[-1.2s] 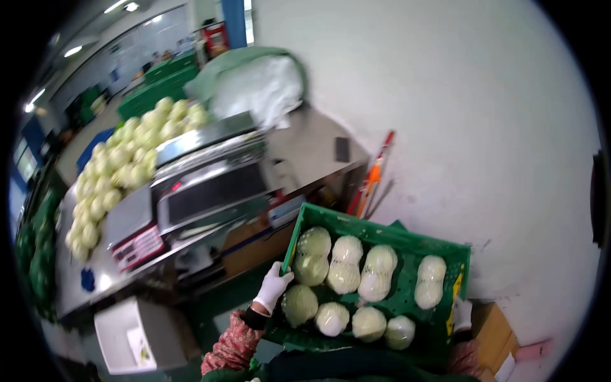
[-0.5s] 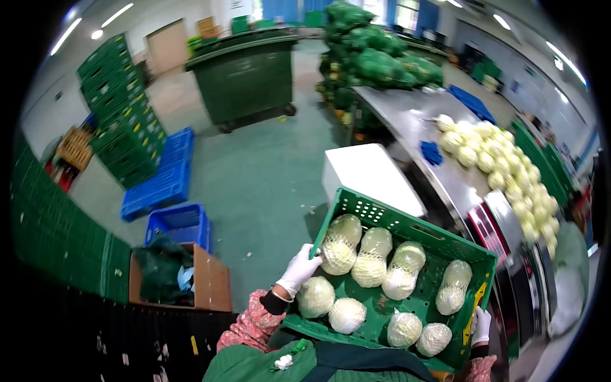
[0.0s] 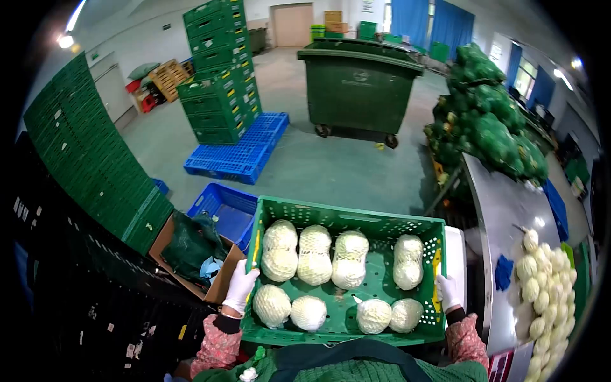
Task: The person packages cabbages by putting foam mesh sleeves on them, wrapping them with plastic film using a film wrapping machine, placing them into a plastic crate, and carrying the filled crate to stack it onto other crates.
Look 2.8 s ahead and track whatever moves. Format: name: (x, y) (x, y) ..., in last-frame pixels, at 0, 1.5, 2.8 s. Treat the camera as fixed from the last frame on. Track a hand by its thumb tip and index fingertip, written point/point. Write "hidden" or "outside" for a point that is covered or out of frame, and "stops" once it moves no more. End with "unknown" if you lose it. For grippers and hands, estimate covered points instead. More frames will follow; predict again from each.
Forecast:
green plastic crate of wrapped cabbages: (346, 275) (239, 99) (197, 59)
left hand: (257, 270)/(255, 266) (206, 116)/(205, 116) (176, 63)/(177, 64)
right hand: (437, 276)/(438, 280) (278, 82)/(279, 83) (232, 47)/(231, 48)

